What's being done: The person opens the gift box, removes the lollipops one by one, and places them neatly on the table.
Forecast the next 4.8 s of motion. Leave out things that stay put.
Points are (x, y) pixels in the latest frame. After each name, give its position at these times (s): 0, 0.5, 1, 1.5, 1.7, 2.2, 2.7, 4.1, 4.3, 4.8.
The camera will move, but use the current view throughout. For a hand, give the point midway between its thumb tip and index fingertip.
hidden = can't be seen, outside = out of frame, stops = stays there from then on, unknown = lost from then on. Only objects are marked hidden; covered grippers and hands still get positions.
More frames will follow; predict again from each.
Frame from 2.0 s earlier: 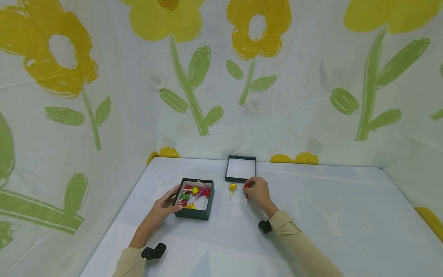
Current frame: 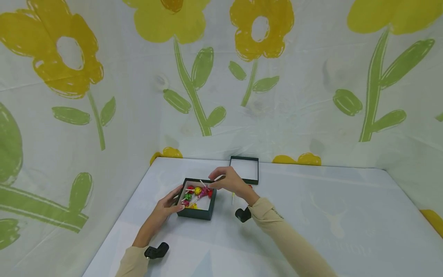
yellow lollipop: (194, 206) (194, 206) (194, 206) (190, 205) (190, 205) (189, 204) (191, 198) (213, 180) (220, 178) (234, 176)
right hand: (208, 183) (194, 190) (188, 202) (188, 205) (188, 206) (187, 206) (187, 200) (208, 180) (215, 178) (230, 175)

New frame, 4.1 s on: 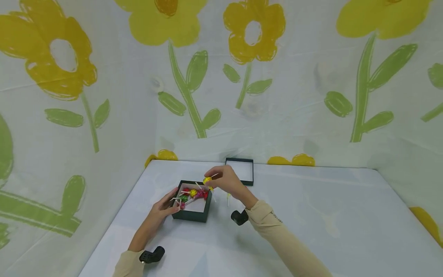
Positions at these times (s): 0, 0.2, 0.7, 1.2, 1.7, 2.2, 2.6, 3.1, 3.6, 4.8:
yellow lollipop: (208, 181) (215, 179) (229, 176) (242, 177) (252, 179) (257, 182) (260, 185) (260, 189) stops
right hand: (203, 182) (210, 179) (225, 176) (238, 175) (248, 176) (254, 179) (257, 182) (259, 187) (257, 188) (254, 180)

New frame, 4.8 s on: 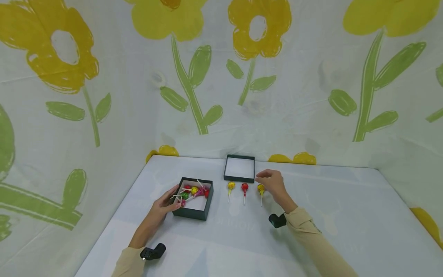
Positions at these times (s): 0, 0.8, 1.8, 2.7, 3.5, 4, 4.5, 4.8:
pink lollipop: (183, 203) (183, 203) (183, 203) hidden (183, 203) (182, 201) (182, 197) (185, 193)
right hand: (255, 177) (229, 181) (195, 185) (181, 201) (182, 203) (179, 203) (180, 198) (181, 193)

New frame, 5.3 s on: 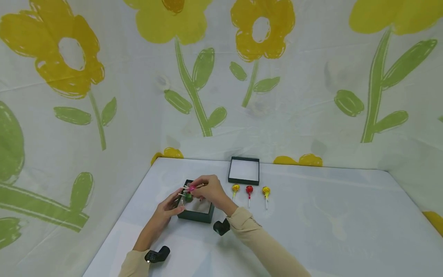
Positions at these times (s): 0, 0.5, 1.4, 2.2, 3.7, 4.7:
pink lollipop: (192, 189) (200, 185) (223, 182) (241, 181) (272, 189) (280, 194)
right hand: (189, 189) (196, 186) (219, 182) (238, 181) (270, 189) (277, 194)

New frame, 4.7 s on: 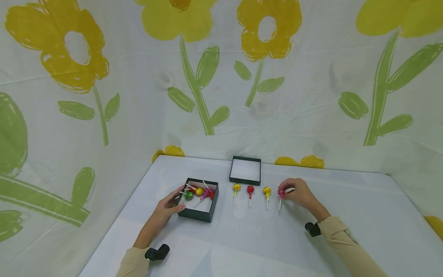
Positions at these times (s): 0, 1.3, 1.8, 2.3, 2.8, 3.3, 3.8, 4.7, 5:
right hand: (279, 195) (268, 187) (243, 184) (219, 186) (199, 191) (186, 203) (185, 208) (182, 205) (186, 200)

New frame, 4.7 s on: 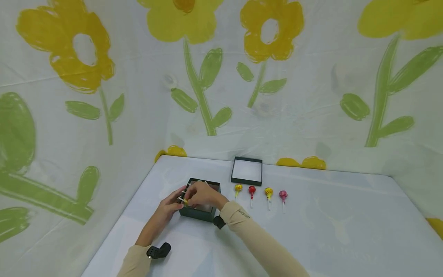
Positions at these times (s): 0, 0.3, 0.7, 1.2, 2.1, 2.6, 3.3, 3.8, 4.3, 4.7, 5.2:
yellow lollipop: (186, 202) (192, 197) (197, 192) (205, 189) (223, 186) (240, 186) (266, 188) (281, 190) (292, 195) (295, 196) (298, 196)
right hand: (185, 204) (189, 199) (193, 194) (202, 191) (219, 189) (237, 188) (262, 190) (278, 192) (290, 196) (292, 197) (295, 200)

